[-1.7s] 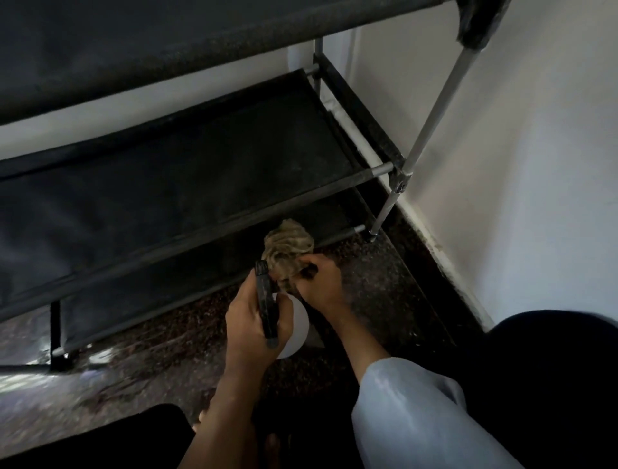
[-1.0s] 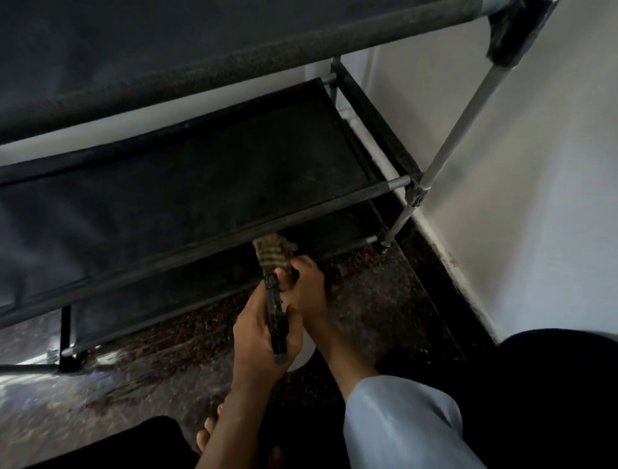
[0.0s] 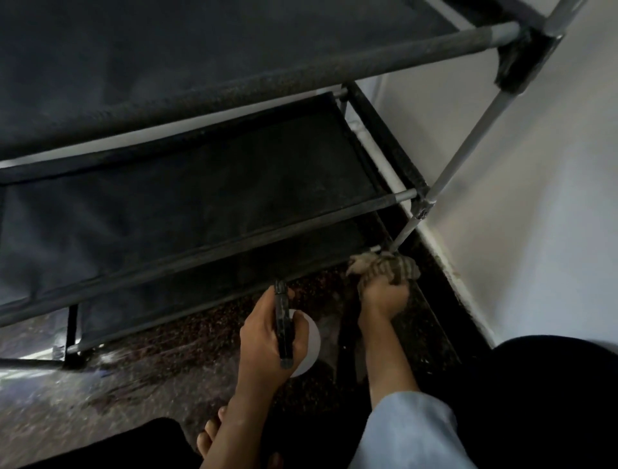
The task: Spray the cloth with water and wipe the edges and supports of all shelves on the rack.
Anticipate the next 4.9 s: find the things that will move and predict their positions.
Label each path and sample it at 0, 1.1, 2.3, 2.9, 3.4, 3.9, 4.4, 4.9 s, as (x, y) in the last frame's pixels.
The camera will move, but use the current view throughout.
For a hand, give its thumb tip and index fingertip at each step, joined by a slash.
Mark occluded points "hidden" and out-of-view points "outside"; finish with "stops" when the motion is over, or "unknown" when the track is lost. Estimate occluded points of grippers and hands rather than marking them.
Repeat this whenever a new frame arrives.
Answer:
white spray bottle with black trigger: (295, 337) (231, 417) hidden hidden hidden hidden hidden hidden
beige checked cloth: (383, 267) (163, 318) hidden hidden hidden hidden hidden hidden
left hand: (300, 309)/(296, 305) (229, 360)/(210, 325) unknown
right hand: (380, 268)/(382, 266) (177, 320)/(181, 324) unknown

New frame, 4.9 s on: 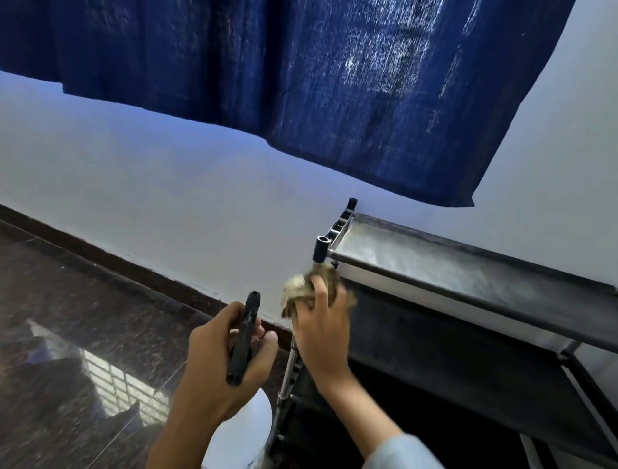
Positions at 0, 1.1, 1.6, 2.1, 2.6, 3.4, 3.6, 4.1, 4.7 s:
white spray bottle with black trigger: (238, 406) (247, 401) (240, 408) (225, 411) (230, 411) (207, 423) (202, 433) (235, 386) (223, 397)
beige checked cloth: (311, 289) (322, 276) (313, 324) (289, 380) (300, 343) (282, 389) (291, 372) (276, 392) (280, 437)
left hand: (276, 335)/(262, 337) (282, 333)/(269, 332) (274, 333)/(262, 331) (258, 332)/(244, 332) (263, 330)/(252, 330) (239, 331)/(219, 334) (241, 331)/(219, 338) (276, 320)/(260, 320) (263, 342)/(252, 339)
right hand: (299, 310)/(302, 293) (306, 256)/(310, 277) (290, 312)/(302, 318) (291, 402)/(291, 383) (291, 373)/(289, 365) (292, 399)/(288, 393) (309, 368)/(300, 362) (282, 405)/(276, 395) (283, 452)/(274, 434)

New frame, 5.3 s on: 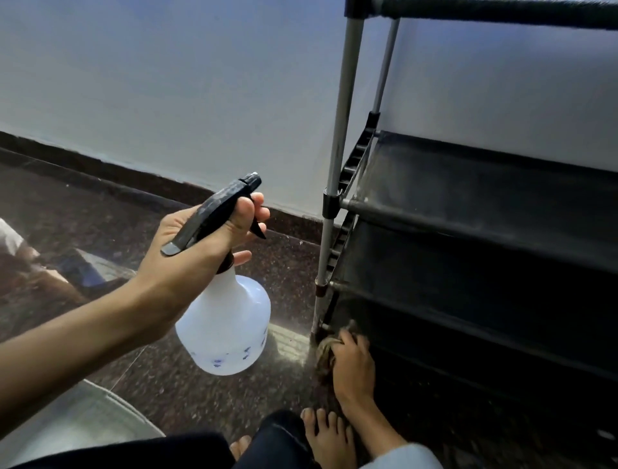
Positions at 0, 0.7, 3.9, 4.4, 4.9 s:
white spray bottle with black trigger: (223, 295) (187, 330) hidden hidden hidden
beige checked cloth: (330, 351) (297, 309) (296, 330) (331, 356) outside
left hand: (256, 199)/(272, 197) (207, 208)/(245, 221) unknown
right hand: (334, 349)/(327, 342) (302, 331)/(302, 320) (315, 332)/(306, 328) (338, 347)/(338, 350) outside

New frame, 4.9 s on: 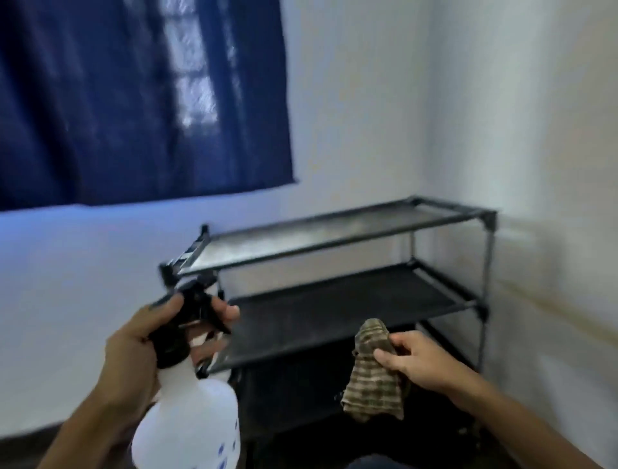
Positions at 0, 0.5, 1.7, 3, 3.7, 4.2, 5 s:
white spray bottle with black trigger: (185, 396) (450, 336) (476, 301) (493, 296) (488, 296) (495, 293) (485, 313)
beige checked cloth: (374, 375) (581, 282) (518, 194) (509, 244) (485, 284) (498, 274) (481, 301)
left hand: (189, 313)/(220, 312) (453, 220)/(479, 243) (479, 243)/(482, 266) (484, 239)/(492, 261) (476, 239)/(487, 260) (484, 238)/(495, 255) (468, 240)/(480, 256)
right hand: (371, 357)/(369, 365) (604, 255)/(578, 253) (502, 207)/(501, 205) (496, 246)/(509, 234) (473, 288)/(479, 272) (498, 271)/(488, 273) (479, 304)/(479, 290)

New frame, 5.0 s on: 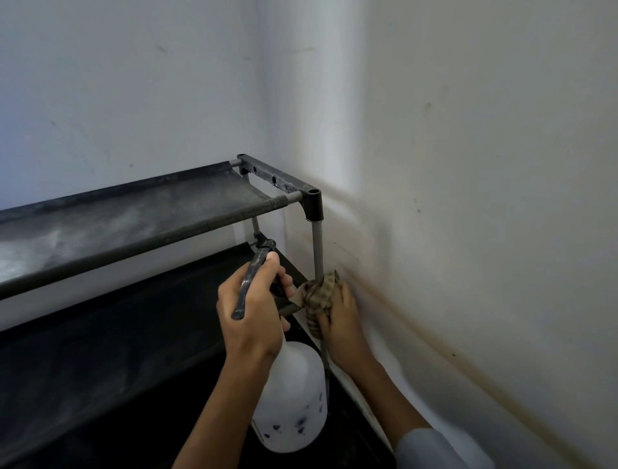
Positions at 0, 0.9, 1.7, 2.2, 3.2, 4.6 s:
white spray bottle with black trigger: (287, 372) (291, 373) (307, 390) (296, 388) (264, 407) (269, 425)
beige checked cloth: (319, 297) (334, 344) (335, 323) (318, 348) (336, 450) (327, 381)
left hand: (274, 250)/(289, 274) (277, 254)/(294, 275) (325, 287)/(334, 310) (316, 293)/(322, 315) (286, 319)/(293, 337) (287, 334)/(300, 349)
right hand: (315, 303)/(318, 282) (335, 349)/(332, 334) (328, 322)/(329, 312) (328, 326)/(316, 338) (344, 437)/(343, 432) (327, 387)/(327, 382)

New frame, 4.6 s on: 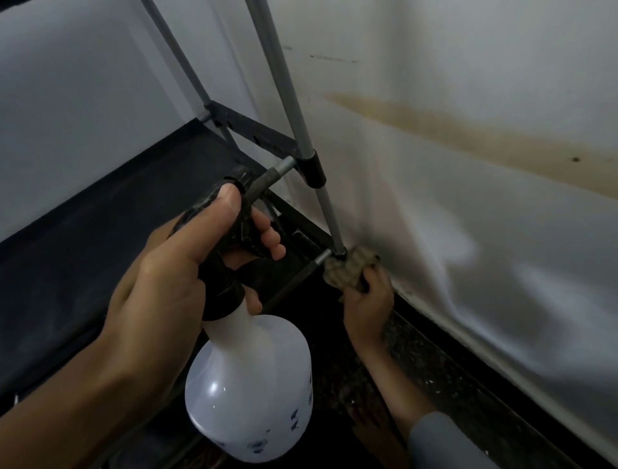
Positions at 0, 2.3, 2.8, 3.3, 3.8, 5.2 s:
white spray bottle with black trigger: (241, 348) (264, 364) (282, 358) (298, 354) (299, 358) (290, 365)
beige checked cloth: (349, 269) (352, 306) (356, 297) (371, 324) (357, 302) (348, 308)
left hand: (235, 197)/(275, 222) (262, 241)/(292, 261) unknown
right hand: (350, 276)/(349, 270) (359, 308)/(356, 312) (350, 300)/(363, 302) (378, 322)/(375, 311) (351, 305)/(358, 300) (354, 321)/(354, 321)

